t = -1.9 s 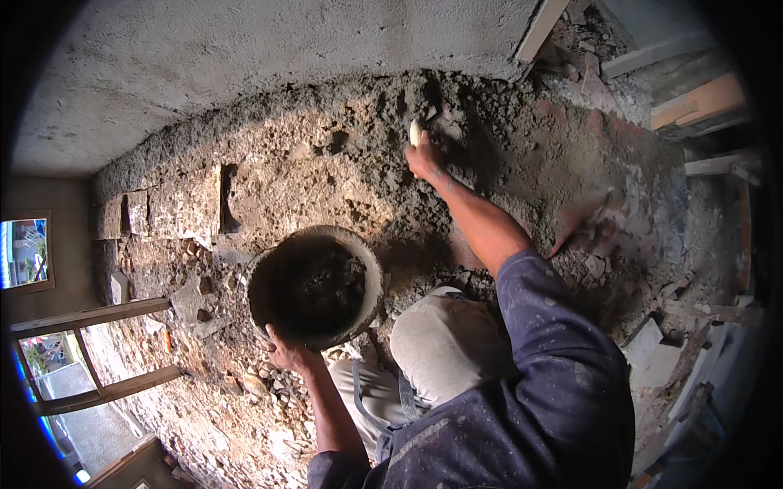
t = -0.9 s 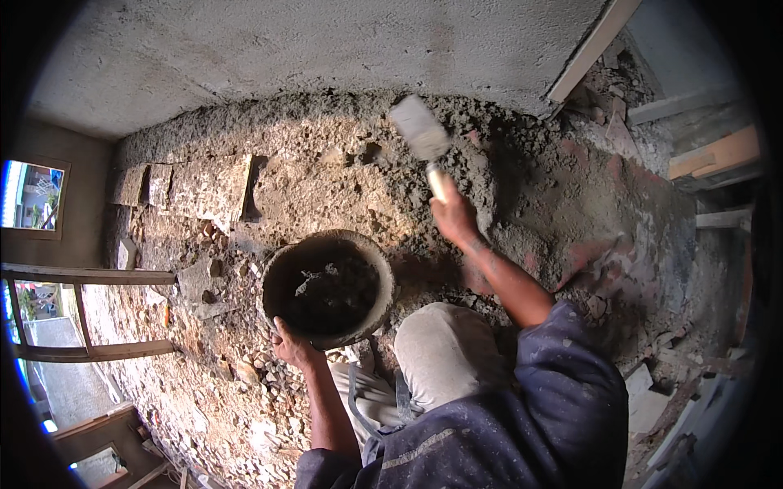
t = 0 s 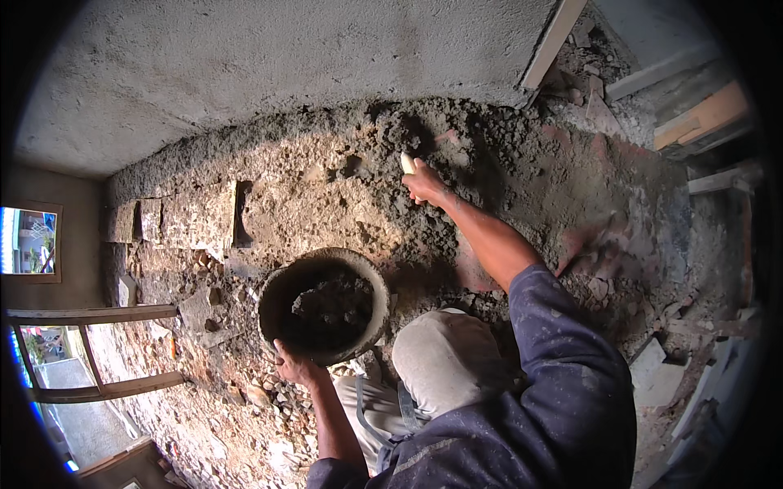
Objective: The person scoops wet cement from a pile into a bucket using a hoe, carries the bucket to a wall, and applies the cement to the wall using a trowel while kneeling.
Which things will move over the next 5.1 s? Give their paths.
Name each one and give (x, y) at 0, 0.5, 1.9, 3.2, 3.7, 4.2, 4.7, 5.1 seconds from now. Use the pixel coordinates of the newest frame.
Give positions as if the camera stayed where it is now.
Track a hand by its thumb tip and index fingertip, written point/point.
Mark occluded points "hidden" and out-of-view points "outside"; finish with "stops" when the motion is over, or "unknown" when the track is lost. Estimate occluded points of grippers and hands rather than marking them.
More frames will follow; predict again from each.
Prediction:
metal trowel with pale handle: (407, 154) (365, 207) (394, 183) (476, 141) (432, 139) (427, 154) (428, 144) (397, 159)
round black cement bucket: (323, 306) (323, 308) (320, 315) stops
left hand: (278, 338)/(287, 337) (280, 342)/(288, 338) (277, 351)/(286, 347) (289, 354)/(273, 350) (282, 355)/(283, 349) (275, 354)/(289, 363) (277, 354)/(287, 350) (286, 355)/(278, 352)
right hand: (408, 180)/(415, 162) (407, 243)/(406, 213) (417, 236)/(420, 214) (481, 171)/(489, 154) (430, 173)/(441, 154) (423, 185)/(433, 160) (415, 182)/(431, 162) (393, 178)/(399, 166)

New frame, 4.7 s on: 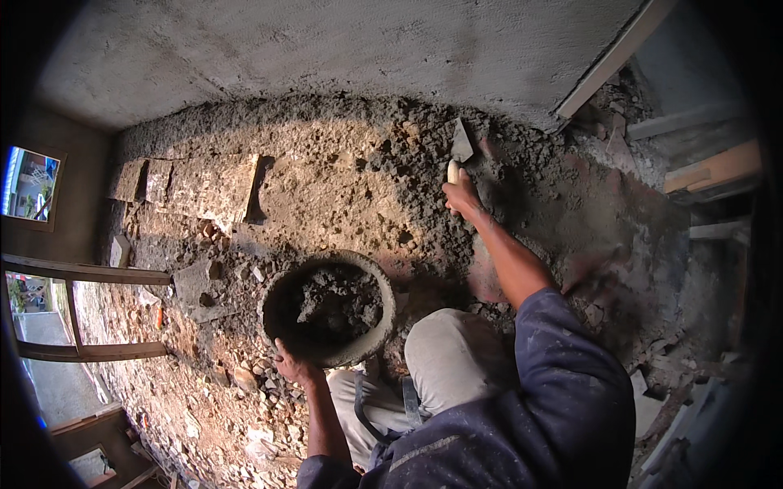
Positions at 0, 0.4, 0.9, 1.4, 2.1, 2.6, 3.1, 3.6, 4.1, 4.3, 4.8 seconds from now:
metal trowel with pale handle: (459, 152) (426, 160) (427, 155) (337, 221) (419, 168) (408, 156) (353, 279) (427, 172) (386, 153) stops
right hand: (441, 186)/(458, 169) (420, 178)/(427, 168) (424, 178)/(430, 162) (393, 260)/(380, 225) (419, 179)/(421, 180) (407, 170)/(407, 168) (405, 288)/(393, 259) (440, 178)/(439, 184) (380, 160)/(383, 162) (380, 169)/(385, 169) (391, 174)/(390, 173)

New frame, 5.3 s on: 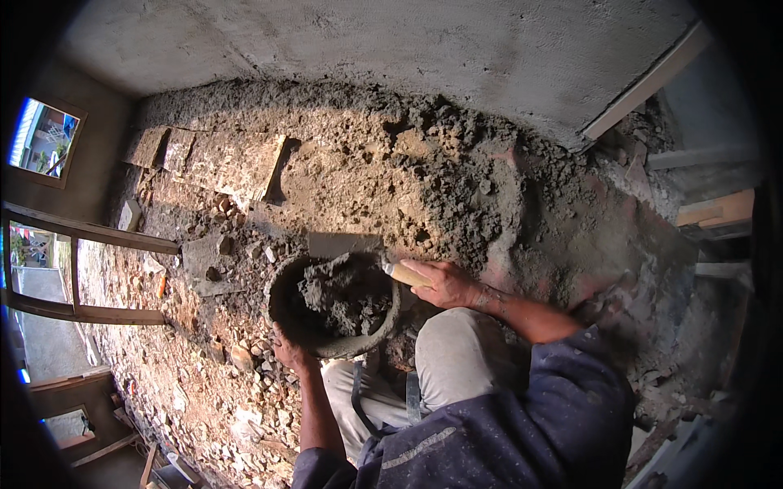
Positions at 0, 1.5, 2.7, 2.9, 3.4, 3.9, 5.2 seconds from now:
metal trowel with pale handle: (367, 256) (499, 154) (504, 155) (480, 159) (433, 159) (403, 147) (419, 157)
right hand: (421, 281)/(412, 249) (493, 177)/(496, 169) (493, 185)/(500, 171) (468, 181)/(474, 179) (419, 172)/(424, 168) (401, 160)/(402, 156) (435, 156)/(439, 160)

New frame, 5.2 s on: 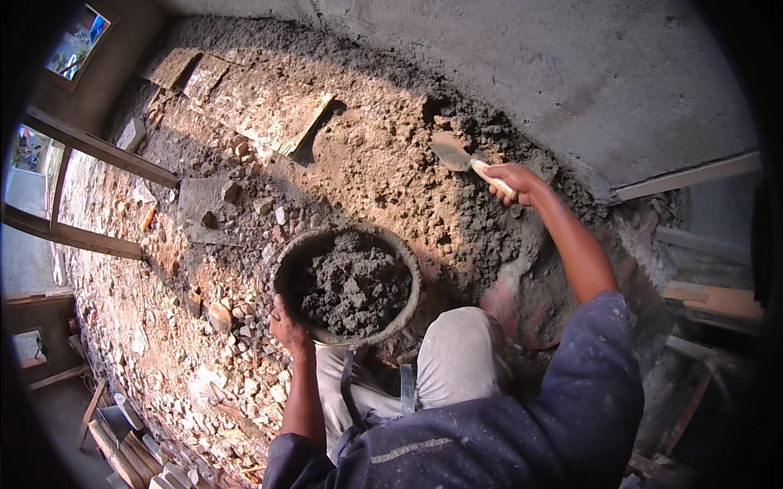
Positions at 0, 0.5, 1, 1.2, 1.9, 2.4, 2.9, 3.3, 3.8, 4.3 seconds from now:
metal trowel with pale handle: (467, 163) (429, 130) (420, 128) (420, 121) (375, 237) (512, 193) (478, 173) (513, 241) (462, 241) (433, 220)
right hand: (485, 168)/(484, 172) (427, 138)/(431, 144) (419, 141)/(421, 144) (424, 143)/(426, 143) (435, 264)/(424, 237) (526, 211)/(524, 212) (467, 200)/(476, 186) (510, 279)/(516, 267) (484, 251)/(496, 246) (453, 237)/(464, 233)

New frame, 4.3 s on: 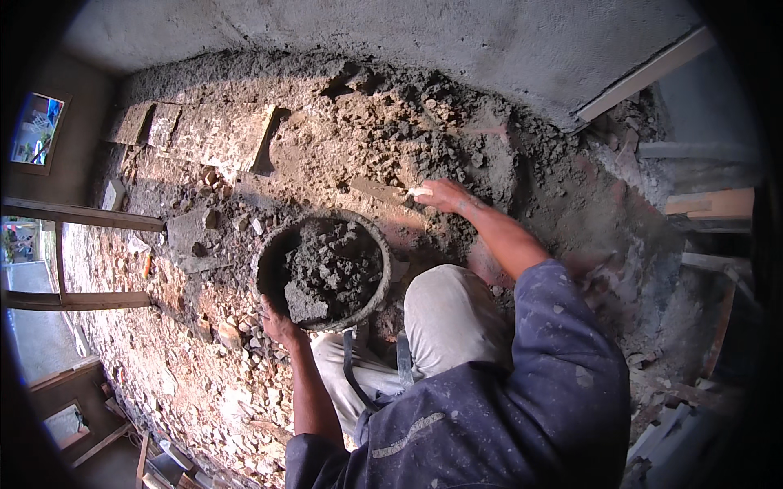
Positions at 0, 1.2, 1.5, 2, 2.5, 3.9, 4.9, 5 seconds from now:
metal trowel with pale handle: (394, 193) (477, 120) (455, 79) (442, 107) (467, 126) (448, 136) (381, 137) (374, 140)
round black cement bucket: (323, 270) (322, 277) (320, 278) (320, 278) (321, 280) (319, 290) stops
left hand: (264, 301)/(267, 294) (268, 301)/(274, 295) (263, 309)/(273, 301) (264, 305)/(272, 298) (275, 306)/(264, 304) (287, 308)/(273, 304) (284, 309)/(268, 306) (278, 310)/(269, 310)
right hand: (417, 204)/(428, 197) (503, 150)/(507, 132) (482, 100)/(476, 91) (458, 138)/(458, 119) (466, 150)/(473, 137) (449, 145)/(450, 142) (386, 150)/(389, 146) (381, 158)/(385, 154)

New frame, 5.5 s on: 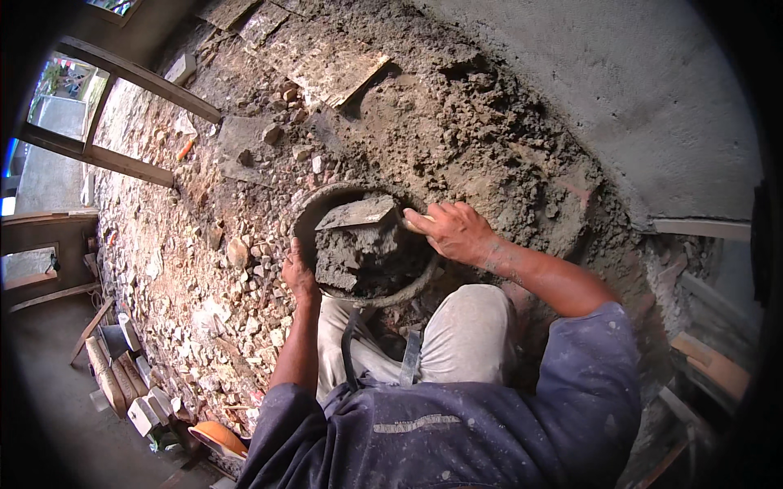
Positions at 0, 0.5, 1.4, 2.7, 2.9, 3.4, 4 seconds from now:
metal trowel with pale handle: (382, 215) (569, 192) (500, 164) (542, 245) (532, 204) (516, 260) (606, 325)
left hand: (294, 243)/(304, 245) (294, 242)/(306, 239) (295, 244)/(309, 242) (299, 244)/(301, 235) (298, 246)/(289, 231) (301, 237)/(295, 226) (316, 225)/(311, 216)
right hand: (431, 233)/(417, 213) (560, 207)/(561, 208) (497, 167)/(496, 168) (514, 259)/(531, 260) (506, 243)/(527, 236) (471, 277)/(486, 269) (595, 318)/(594, 322)

